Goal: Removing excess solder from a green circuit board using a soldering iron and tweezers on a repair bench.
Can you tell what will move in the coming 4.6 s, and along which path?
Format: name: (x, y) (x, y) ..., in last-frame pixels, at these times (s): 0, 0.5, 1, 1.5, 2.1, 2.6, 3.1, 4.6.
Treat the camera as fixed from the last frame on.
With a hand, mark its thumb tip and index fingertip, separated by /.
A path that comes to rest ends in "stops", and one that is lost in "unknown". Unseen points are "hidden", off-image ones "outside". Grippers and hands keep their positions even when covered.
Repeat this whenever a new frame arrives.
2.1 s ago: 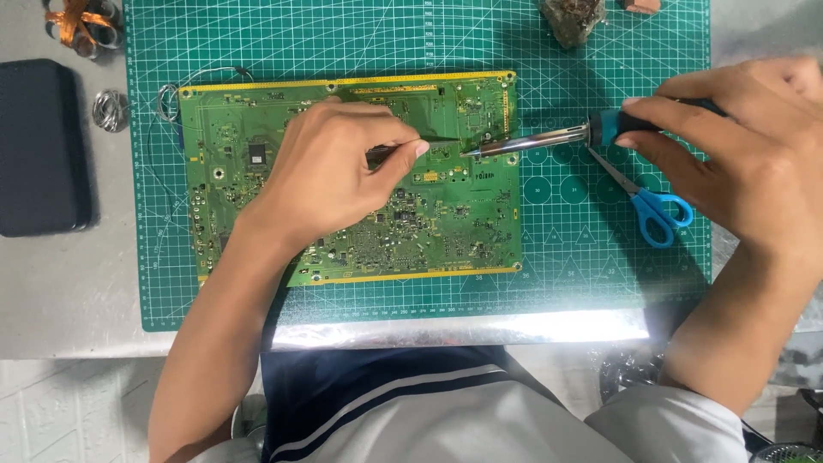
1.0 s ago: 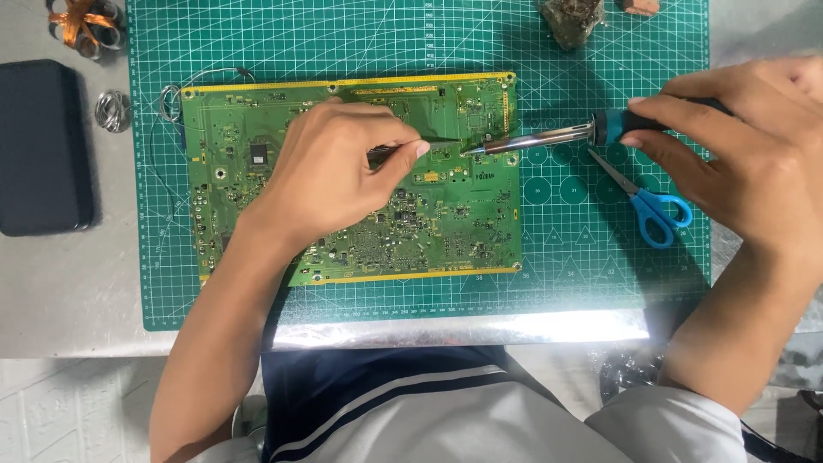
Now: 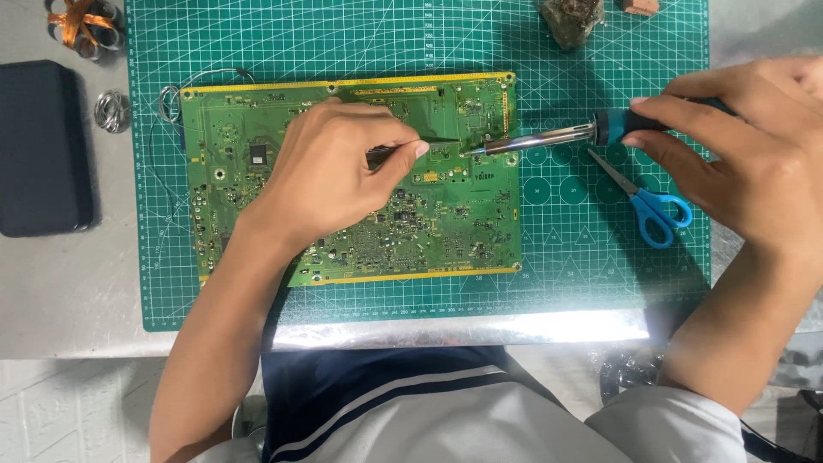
soldering iron with teal and black handle: (602, 127) (613, 124) (622, 121) (630, 119) (633, 119) (628, 117) (622, 122) (614, 128)
metal tweezers: (386, 152) (384, 152) (349, 138) (378, 115) (385, 130) (392, 136) (397, 138) (400, 142)
left hand: (416, 143)/(408, 168) (417, 146)/(418, 156) (382, 136)/(382, 147) (411, 115)/(410, 118) (426, 132)/(422, 129) (430, 138)/(424, 143) (435, 136)/(427, 143) (434, 148)/(426, 150)
right hand: (626, 134)/(640, 102) (637, 133)/(651, 96) (642, 134)/(660, 94) (651, 123)/(670, 96) (655, 130)/(677, 93) (651, 119)/(668, 88) (647, 126)/(663, 95) (637, 133)/(649, 103)

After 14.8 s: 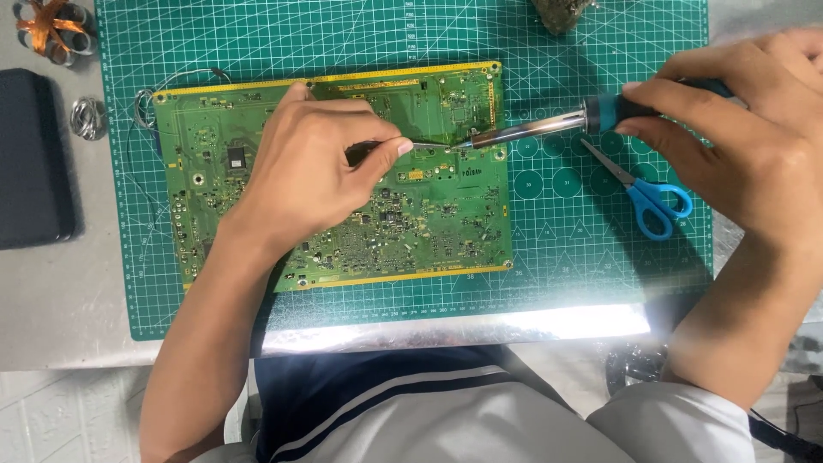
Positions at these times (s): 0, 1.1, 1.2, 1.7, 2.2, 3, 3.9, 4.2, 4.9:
right hand: (617, 111)/(630, 84) (614, 112)/(630, 88) (614, 111)/(629, 87) (613, 110)/(628, 90) (611, 107)/(624, 88) (611, 106)/(623, 87) (614, 104)/(627, 85) (632, 116)/(649, 77) (628, 113)/(643, 81)

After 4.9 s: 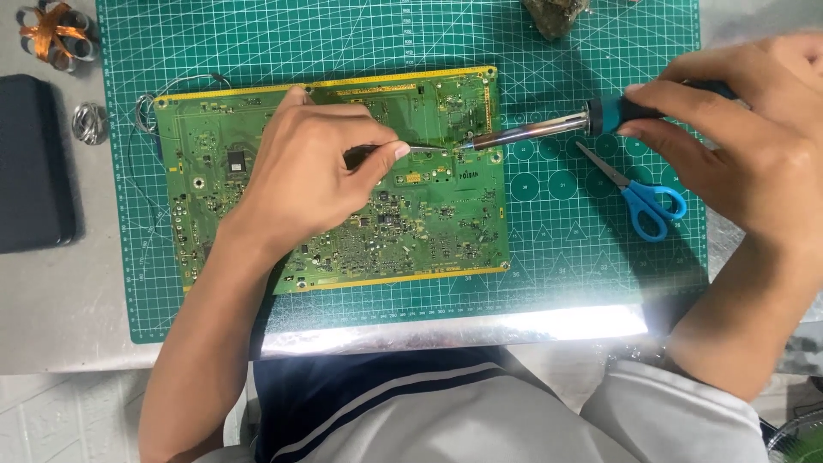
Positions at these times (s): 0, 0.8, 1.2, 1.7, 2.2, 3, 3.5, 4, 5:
metal tweezers: (369, 149) (371, 150) (369, 150) (368, 148) (368, 148) (340, 127) (367, 142) (368, 146) (371, 154)
left hand: (403, 150)/(394, 165) (403, 148)/(391, 169) (401, 148)/(389, 166) (401, 149)/(393, 161) (401, 150)/(393, 161) (376, 125)/(370, 128) (401, 140)/(390, 153) (401, 148)/(394, 156) (404, 149)/(400, 156)

